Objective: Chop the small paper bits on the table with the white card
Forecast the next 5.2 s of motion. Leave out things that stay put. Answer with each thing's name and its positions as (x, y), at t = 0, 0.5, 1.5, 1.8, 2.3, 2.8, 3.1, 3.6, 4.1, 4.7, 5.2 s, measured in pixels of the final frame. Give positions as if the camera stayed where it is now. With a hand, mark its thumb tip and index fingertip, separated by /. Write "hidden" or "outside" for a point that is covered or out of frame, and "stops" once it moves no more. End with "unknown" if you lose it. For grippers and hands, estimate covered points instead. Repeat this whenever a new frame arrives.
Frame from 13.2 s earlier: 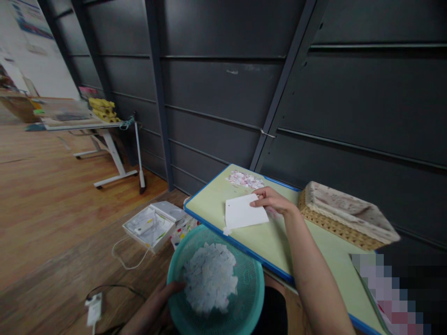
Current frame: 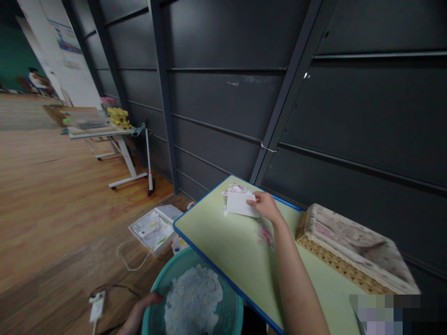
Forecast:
white card: (242, 204) (239, 203) (230, 203) (228, 210) (205, 233) (211, 227) (257, 192) (261, 201) (264, 204) (255, 204) (251, 202)
left hand: (160, 288)/(168, 287) (156, 284)/(164, 279) (162, 293)/(163, 297) (163, 292)/(164, 297) (162, 289)/(166, 295) (160, 290)/(163, 297) (161, 294)/(164, 301) (168, 293)/(168, 298) stops
right hand: (249, 201)/(251, 204) (247, 205)/(250, 205) (237, 207)/(240, 206) (235, 214)/(239, 211) (217, 237)/(219, 230) (224, 226)/(226, 221) (265, 194)/(265, 194) (269, 201)/(268, 199) (272, 203)/(271, 201) (262, 201)/(260, 198) (257, 200)/(255, 198)

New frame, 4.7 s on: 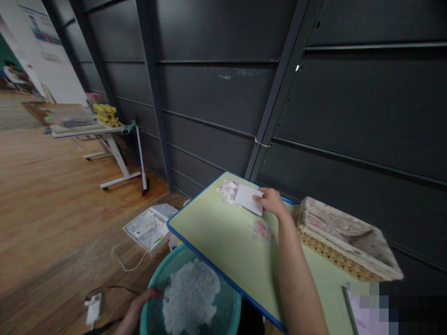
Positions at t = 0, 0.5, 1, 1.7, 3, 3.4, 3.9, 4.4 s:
white card: (249, 199) (245, 197) (248, 198) (251, 199) (252, 204) (259, 205) (255, 214) (240, 201)
right hand: (256, 197)/(255, 194) (251, 195)/(250, 194) (255, 195)/(254, 194) (258, 197)/(256, 195) (260, 201)/(258, 199) (266, 201)/(263, 200) (263, 209)/(260, 210) (248, 200)/(247, 200)

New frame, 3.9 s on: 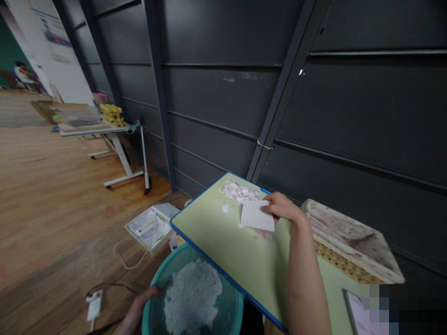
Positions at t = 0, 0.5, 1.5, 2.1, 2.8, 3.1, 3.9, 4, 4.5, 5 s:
white card: (257, 215) (242, 201) (245, 212) (237, 209) (246, 207) (244, 206) (247, 204) (249, 205) (244, 213) (238, 215)
small clump of paper bits: (226, 208) (226, 208) (224, 222) (224, 220) (227, 220) (227, 220) (227, 220) (227, 220) (226, 224) (219, 228)
right hand: (264, 210)/(262, 211) (250, 201)/(249, 201) (252, 208)/(250, 209) (245, 206)/(244, 207) (252, 203)/(251, 205) (252, 202)/(250, 202) (254, 202)/(251, 200) (256, 202)/(253, 200) (250, 208)/(249, 209) (244, 210)/(244, 210)

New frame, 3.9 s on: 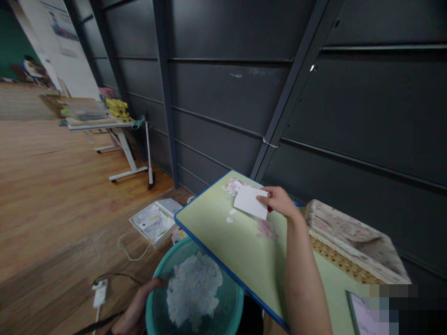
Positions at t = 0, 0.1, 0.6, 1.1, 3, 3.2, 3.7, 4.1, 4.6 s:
white card: (251, 202) (252, 203) (248, 211) (241, 212) (235, 215) (228, 222) (228, 227) (225, 233) (219, 230)
teal plastic basin: (195, 288) (195, 288) (195, 289) (192, 292) hidden (192, 297) (193, 298) (194, 296) (194, 302)
small clump of paper bits: (230, 218) (230, 218) (229, 221) (223, 224) (221, 227) (221, 227) (216, 233) (211, 239) hidden
right hand: (258, 200)/(255, 198) (260, 200)/(257, 198) (254, 206)/(253, 207) (248, 208)/(248, 208) (245, 221)/(244, 220) (239, 225)/(238, 226) (234, 232)/(238, 236) (231, 238)/(238, 240) (230, 230)/(230, 227)

